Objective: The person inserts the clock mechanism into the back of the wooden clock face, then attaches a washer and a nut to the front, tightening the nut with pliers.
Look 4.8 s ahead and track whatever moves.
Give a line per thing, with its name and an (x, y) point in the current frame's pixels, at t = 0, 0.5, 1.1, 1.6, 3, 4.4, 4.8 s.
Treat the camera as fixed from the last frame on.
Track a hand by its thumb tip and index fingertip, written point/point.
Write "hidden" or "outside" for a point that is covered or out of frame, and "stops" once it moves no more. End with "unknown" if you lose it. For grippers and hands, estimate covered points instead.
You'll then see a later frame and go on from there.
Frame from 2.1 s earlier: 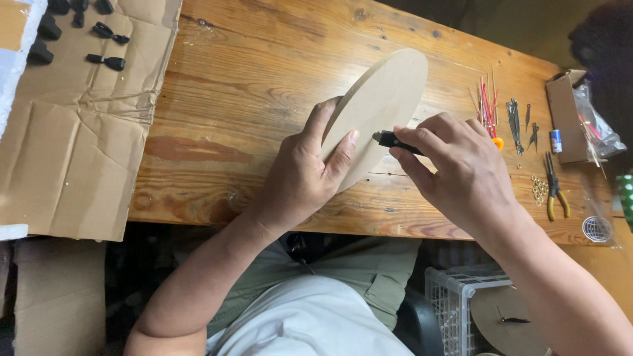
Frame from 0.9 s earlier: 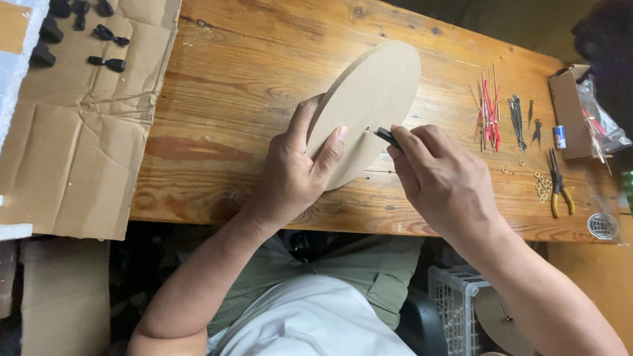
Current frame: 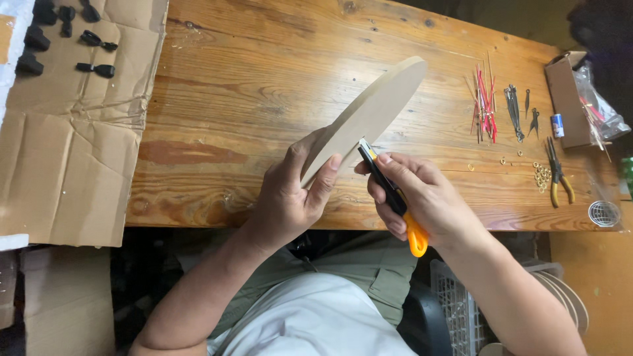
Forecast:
round wooden clock face: (364, 123) (364, 130) (368, 130) (351, 132) (356, 142) (363, 149) (346, 129)
black and orange utility knife: (393, 197) (398, 202) (391, 185) (439, 154) (401, 177) (387, 215) (433, 165)
left hand: (335, 169)/(330, 135) (334, 176)/(323, 151) (340, 171)/(330, 147) (320, 142)/(311, 116) (334, 160)/(328, 131) (334, 185)/(327, 163) (314, 147)/(303, 124)
right hand: (382, 161)/(361, 179) (384, 172)/(362, 177) (379, 175)/(377, 170) (416, 160)/(394, 144) (381, 185)/(383, 159) (374, 195)/(375, 209) (412, 171)/(414, 152)

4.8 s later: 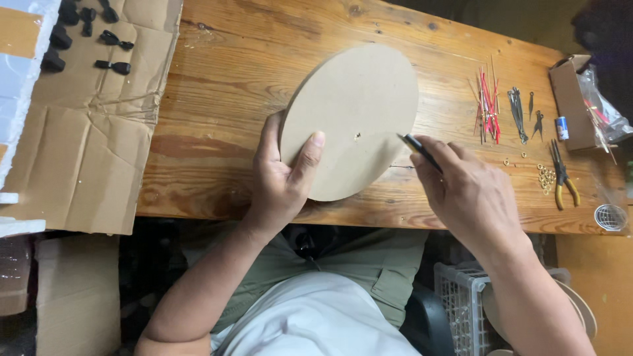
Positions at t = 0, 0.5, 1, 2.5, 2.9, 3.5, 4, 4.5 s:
round wooden clock face: (349, 123) (331, 114) (306, 105) (175, 54) (212, 61) (232, 51) (287, 70) (353, 142)
feather duster with green handle: (611, 61) (611, 61) (611, 61) (400, 202) outside (370, 24) (439, 13) (432, 18)
left hand: (318, 139)/(308, 118) (294, 120)/(279, 103) (270, 118)/(255, 93) (102, 102)/(94, 74) (136, 101)/(128, 75) (169, 84)/(160, 55) (217, 121)/(221, 97) (310, 181)/(328, 168)
right hand: (414, 167)/(416, 149) (417, 169)/(421, 149) outside (501, 215)/(492, 202) (482, 52)/(483, 56) (441, 141)/(434, 111) (444, 98)/(454, 125) (415, 119)/(419, 111)

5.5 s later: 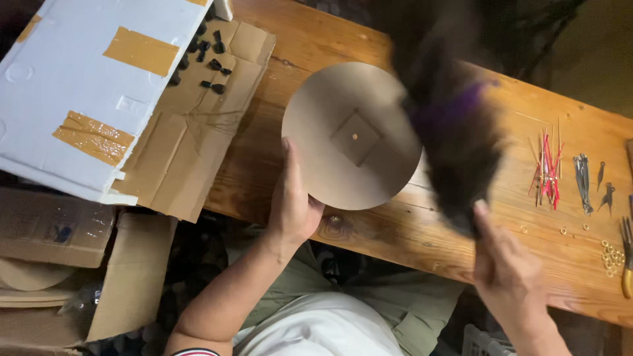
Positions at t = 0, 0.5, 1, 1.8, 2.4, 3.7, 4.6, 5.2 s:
round wooden clock face: (352, 136) (349, 130) (338, 118) (352, 126) (339, 165) (371, 199) stops
feather duster with green handle: (453, 124) (509, 126) (417, 170) (524, 131) outside hidden hidden hidden
left hand: (322, 177)/(302, 146) (331, 183)/(278, 142) (306, 177)/(280, 138) (312, 148)/(319, 130) (307, 168)/(304, 153) (347, 177)/(333, 162) (362, 244)/(364, 206) (354, 237)/(339, 225)
right hand: (489, 243)/(484, 213) (505, 233)/(509, 201) (503, 265)/(489, 237) (527, 249)/(531, 218) outside unknown

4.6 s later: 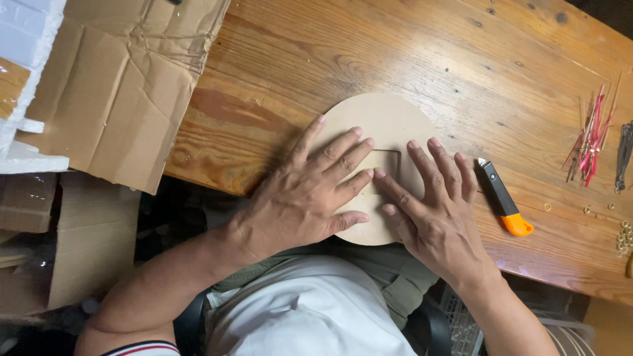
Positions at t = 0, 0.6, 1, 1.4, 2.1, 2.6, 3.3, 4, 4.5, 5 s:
white foam box with brown tape: (18, 59) (18, 59) (18, 59) (18, 59) outside outside outside outside outside outside
left hand: (367, 223)/(373, 176) (361, 222)/(342, 206) (186, 157)/(176, 140) (109, 50)/(91, 30) outside outside outside outside outside (7, 7)/outside
right hand: (387, 212)/(377, 180) (388, 199)/(387, 197) (318, 138)/(320, 136) (143, 32)/outside outside outside outside outside (138, 6)/outside (195, 0)/(202, 5)

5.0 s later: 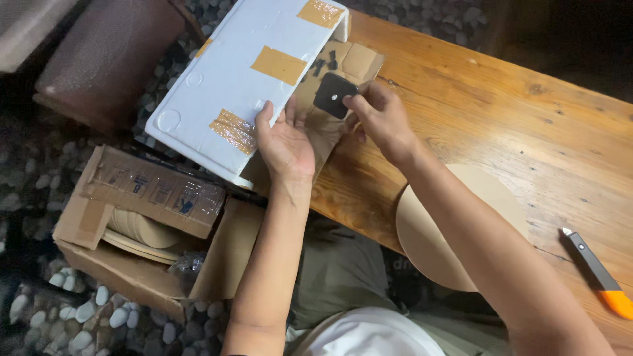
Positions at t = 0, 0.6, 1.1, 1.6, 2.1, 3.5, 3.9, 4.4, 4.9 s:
round wooden clock face: (462, 227) (462, 227) (462, 227) (462, 227) (462, 227) (482, 205) stops
black square clock mechanism: (335, 96) (419, 155) (480, 198) (492, 209) (490, 216) (533, 220) (539, 223) (531, 223) (547, 224)
white foam box with brown tape: (243, 85) (253, 97) stops
left hand: (269, 108)/(272, 98) (385, 153)/(386, 137) (463, 201)/(469, 179) (476, 236)/(487, 180) (476, 240)/(492, 196) (451, 194)/(451, 169) (445, 194)/(447, 174) (448, 199)/(456, 186) (441, 200)/(448, 184)
right hand: (349, 105)/(350, 107) (439, 168)/(431, 163) (481, 221)/(490, 202) (488, 242)/(517, 206) (500, 237)/(514, 201) (555, 234)/(568, 214) (569, 232)/(570, 210) (562, 225)/(554, 209) (575, 241)/(581, 215)

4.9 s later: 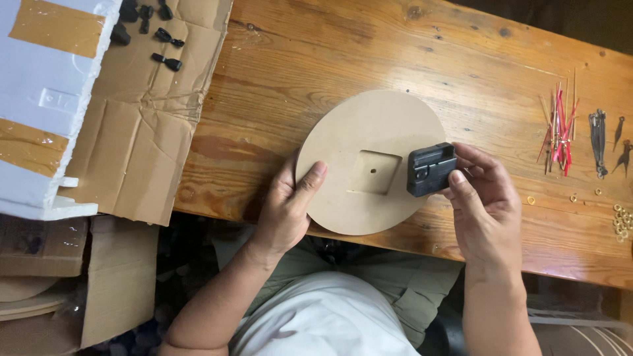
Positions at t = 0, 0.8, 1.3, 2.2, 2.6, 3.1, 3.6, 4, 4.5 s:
round wooden clock face: (371, 162) (364, 149) (363, 150) (365, 153) (364, 153) (365, 157) (368, 158) (380, 174) (381, 178)
black square clock mechanism: (432, 169) (390, 173) (369, 167) (370, 168) (368, 165) (368, 168) (370, 171) (378, 189) (380, 196)
left hand: (322, 172)/(330, 149) (309, 165)/(309, 134) (310, 164)/(315, 142) (313, 161)/(317, 139) (312, 162)/(317, 142) (315, 168)/(324, 144) (315, 170)/(325, 145) (317, 186)/(331, 168) (353, 202)/(318, 152)
right hand: (457, 183)/(460, 153) (416, 189)/(422, 161) (394, 184)/(397, 155) (374, 194)/(389, 148) (373, 192)/(377, 150) (374, 193)/(378, 154) (370, 198)/(380, 157) (406, 201)/(481, 140) (406, 210)/(483, 159)

